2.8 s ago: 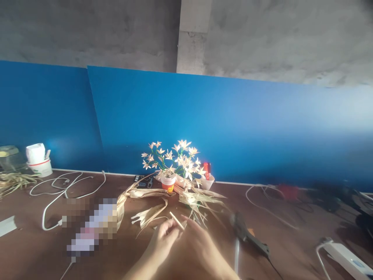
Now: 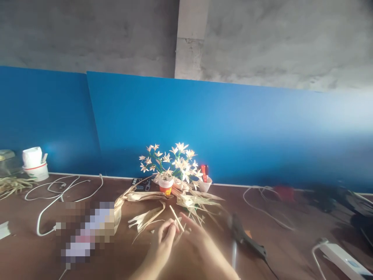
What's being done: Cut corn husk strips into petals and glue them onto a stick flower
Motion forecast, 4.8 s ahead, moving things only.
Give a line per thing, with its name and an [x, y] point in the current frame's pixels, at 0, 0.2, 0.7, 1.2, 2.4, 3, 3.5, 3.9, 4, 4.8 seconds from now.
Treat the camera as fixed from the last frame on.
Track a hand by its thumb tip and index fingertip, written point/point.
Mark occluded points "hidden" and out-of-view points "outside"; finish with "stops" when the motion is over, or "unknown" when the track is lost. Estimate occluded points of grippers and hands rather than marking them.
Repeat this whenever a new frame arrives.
wooden stick: [178, 220] [171, 218] [187, 213] [188, 220] [184, 222] [183, 219] [170, 221] [191, 208] [183, 218] [177, 222]
corn husk petal: [178, 226] [174, 224] [171, 223] [169, 226] [169, 226] hidden hidden hidden hidden hidden
left hand: [176, 221]/[176, 235] [179, 224]/[177, 237] [172, 224]/[167, 238] [156, 238]/[163, 237] unknown
right hand: [186, 226]/[181, 214] [178, 235]/[170, 222] [195, 227]/[187, 210] [200, 231]/[193, 229] [187, 232]/[190, 242] [185, 230]/[182, 230] [181, 241]/[172, 222] [196, 224]/[190, 210] [193, 225]/[188, 211] [184, 230]/[177, 222]

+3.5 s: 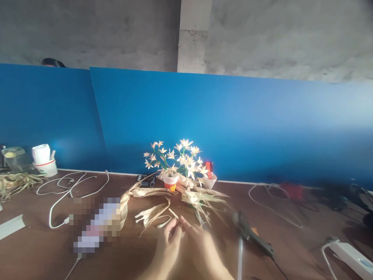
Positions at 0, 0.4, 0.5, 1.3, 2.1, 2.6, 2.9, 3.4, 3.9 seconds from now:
wooden stick: [176, 217] [197, 204] [189, 215] [183, 218] [198, 207] [192, 213] [189, 212] [185, 227] [183, 214]
left hand: [183, 222]/[186, 229] [185, 219]/[185, 232] [186, 220]/[186, 232] [185, 221]/[187, 230] [178, 221]/[177, 233] [180, 235]/[180, 234] [179, 232]/[181, 234] [177, 234]/[180, 230] [183, 222]/[182, 231]
right hand: [188, 237]/[178, 218] [203, 220]/[196, 206] [199, 222]/[194, 208] [190, 227]/[183, 218] [210, 226]/[199, 206] [203, 229]/[194, 212] [202, 230]/[192, 213] [193, 235]/[190, 235] [191, 227]/[188, 216]

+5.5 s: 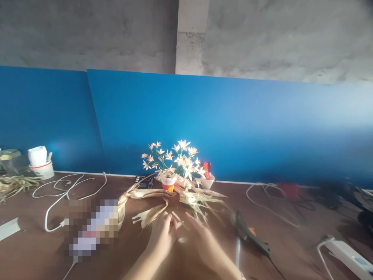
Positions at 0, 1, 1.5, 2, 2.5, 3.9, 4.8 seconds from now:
wooden stick: [181, 221] [175, 215] [194, 205] [192, 207] [185, 213] [186, 215] [199, 247]
corn husk petal: [178, 225] [178, 222] [172, 212] [174, 220] hidden hidden hidden
left hand: [176, 223]/[177, 229] [181, 223]/[185, 233] [173, 213]/[175, 228] [169, 226]/[174, 228] [175, 225]/[176, 228] [157, 215]/[160, 210] [168, 224]/[175, 223]
right hand: [190, 232]/[184, 214] [185, 229]/[176, 220] [207, 227]/[195, 205] [205, 225]/[194, 209] [199, 233]/[187, 213] [192, 237]/[183, 217] [196, 236]/[186, 221]

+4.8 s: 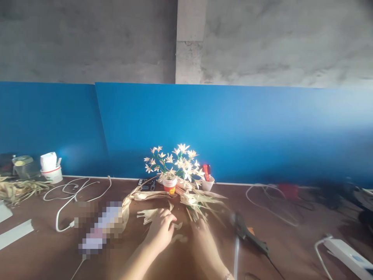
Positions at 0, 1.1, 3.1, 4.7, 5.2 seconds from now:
black hot glue gun: [247, 235] [247, 235] [247, 235] [235, 214] [208, 213]
thin flower stem with husk tip: hidden hidden [198, 234] [188, 220] hidden
left hand: [169, 225]/[176, 224] [180, 221]/[183, 228] unknown
right hand: [196, 237]/[186, 222] [186, 228]/[179, 221] [204, 229]/[208, 240] [222, 216]/[221, 213] [194, 223]/[197, 229]

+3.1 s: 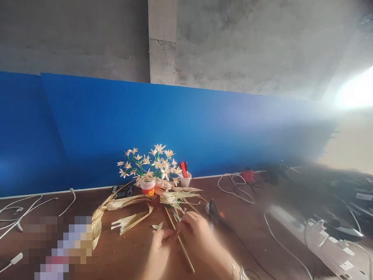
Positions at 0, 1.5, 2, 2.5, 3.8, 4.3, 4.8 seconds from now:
black hot glue gun: [214, 212] [206, 202] [181, 206] [179, 206] [172, 225] stops
thin flower stem with husk tip: [178, 229] [167, 218] hidden hidden [161, 215] stops
right hand: [183, 223]/[187, 232] [199, 207]/[198, 205] [174, 220]/[176, 225] [174, 216]/[176, 220] [173, 231]/[178, 236] stops

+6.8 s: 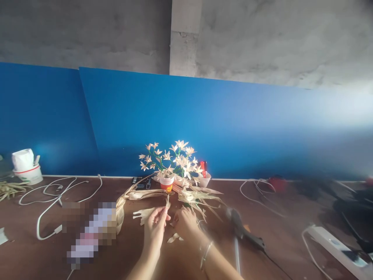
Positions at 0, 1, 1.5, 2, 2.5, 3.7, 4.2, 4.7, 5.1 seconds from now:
thin flower stem with husk tip: [167, 203] [178, 210] [177, 209] [176, 209] [176, 210] [180, 213] [178, 213] [178, 212] [169, 208]
corn husk petal: [181, 220] [186, 212] [184, 215] [182, 220] [179, 220] [179, 220] [177, 220] [177, 217] [173, 205]
left hand: [169, 208]/[169, 209] [181, 216]/[180, 221] [180, 214]/[179, 221] [177, 214]/[178, 218] [178, 215]/[178, 218] [180, 217]/[181, 221] [179, 216]/[179, 220] [179, 217]/[178, 219] [174, 213]/[173, 215]
right hand: [178, 223]/[174, 222] [187, 212]/[189, 215] [188, 216]/[187, 221] [189, 222]/[184, 227] [179, 217]/[182, 226] [182, 220]/[180, 224] [181, 221]/[179, 227] [180, 220]/[179, 225] [190, 215]/[189, 221]

